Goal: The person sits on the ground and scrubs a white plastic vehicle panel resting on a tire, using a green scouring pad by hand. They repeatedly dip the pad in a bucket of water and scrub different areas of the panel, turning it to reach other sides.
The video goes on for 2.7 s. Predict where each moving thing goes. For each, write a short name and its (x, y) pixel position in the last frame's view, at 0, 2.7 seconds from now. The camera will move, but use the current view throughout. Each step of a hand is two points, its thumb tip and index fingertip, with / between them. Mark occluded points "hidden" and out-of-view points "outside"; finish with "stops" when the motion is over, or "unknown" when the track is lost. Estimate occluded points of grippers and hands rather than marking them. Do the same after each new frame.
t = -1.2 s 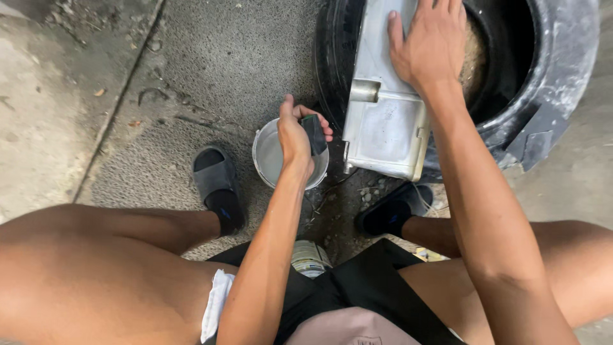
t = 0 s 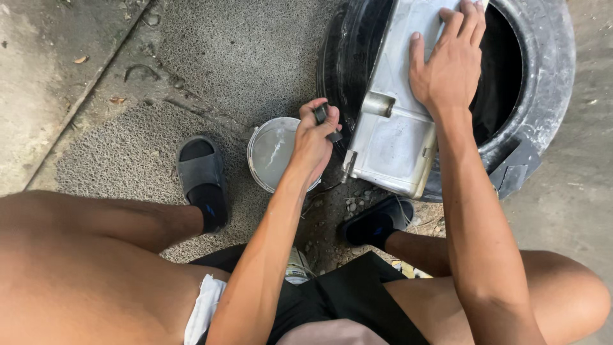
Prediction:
long silver-white vehicle panel: (425, 43) (394, 63)
green pad wrapped in dark sandpaper: (327, 123) (336, 134)
left hand: (336, 108)/(328, 99) (353, 134)/(332, 128)
right hand: (420, 42)/(445, 19) (396, 43)/(405, 53)

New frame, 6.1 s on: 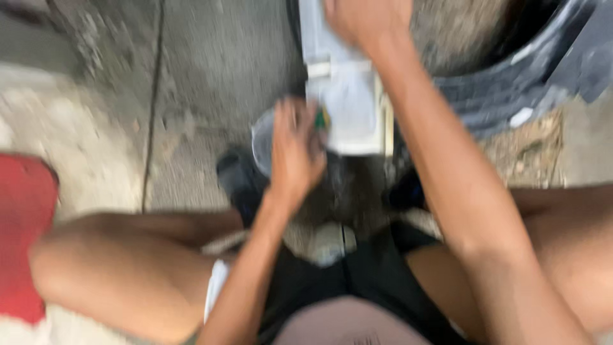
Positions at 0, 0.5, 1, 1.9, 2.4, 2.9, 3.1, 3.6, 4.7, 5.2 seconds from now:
green pad wrapped in dark sandpaper: (319, 119) (306, 93) (253, 57) (320, 99) (320, 108) (300, 72) (271, 47) (301, 46) (337, 36) (336, 29)
left hand: (310, 132)/(317, 96) (309, 112)/(310, 91) (257, 77)/(256, 48) (321, 122)/(318, 83) (322, 117)/(319, 85) (301, 84)/(303, 64) (269, 37)/(282, 27) (298, 35)/(304, 43) (319, 9)/(343, 12) (321, 18)/(339, 7)

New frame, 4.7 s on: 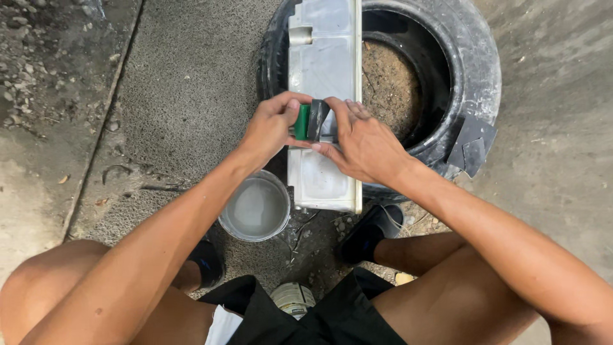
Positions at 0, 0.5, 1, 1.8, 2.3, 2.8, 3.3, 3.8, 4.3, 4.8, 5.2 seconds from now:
left hand: (297, 101)/(314, 104) (298, 106)/(310, 100) (302, 113)/(318, 98) (304, 113)/(313, 102) (299, 113)/(305, 96) (300, 108)/(305, 97) (309, 119)/(307, 99) (307, 125)/(311, 107) (302, 122)/(306, 110) (311, 125)/(298, 110) (314, 144)/(308, 120)
right hand: (317, 146)/(334, 99) (314, 142)/(335, 94) (316, 140)/(336, 91) (313, 145)/(337, 94) (318, 141)/(338, 103) (327, 130)/(344, 116) (329, 129)/(342, 108) (328, 133)/(342, 109) (324, 135)/(341, 118) (313, 150)/(332, 113) (315, 146)/(339, 107)

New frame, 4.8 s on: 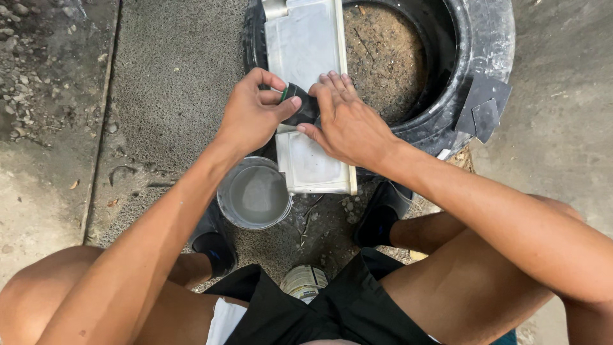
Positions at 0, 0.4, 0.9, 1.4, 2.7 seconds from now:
green pad wrapped in dark sandpaper: (299, 104) (300, 102) (301, 100) (281, 104) (281, 163)
left hand: (297, 103)/(281, 88) (301, 123)/(293, 98) (300, 110)/(292, 104) (286, 101)/(272, 110) (295, 153)/(276, 160)
right hand: (302, 130)/(319, 87) (304, 125)/(326, 79) (301, 124)/(322, 84) (311, 106)/(321, 87) (311, 62)/(316, 41)

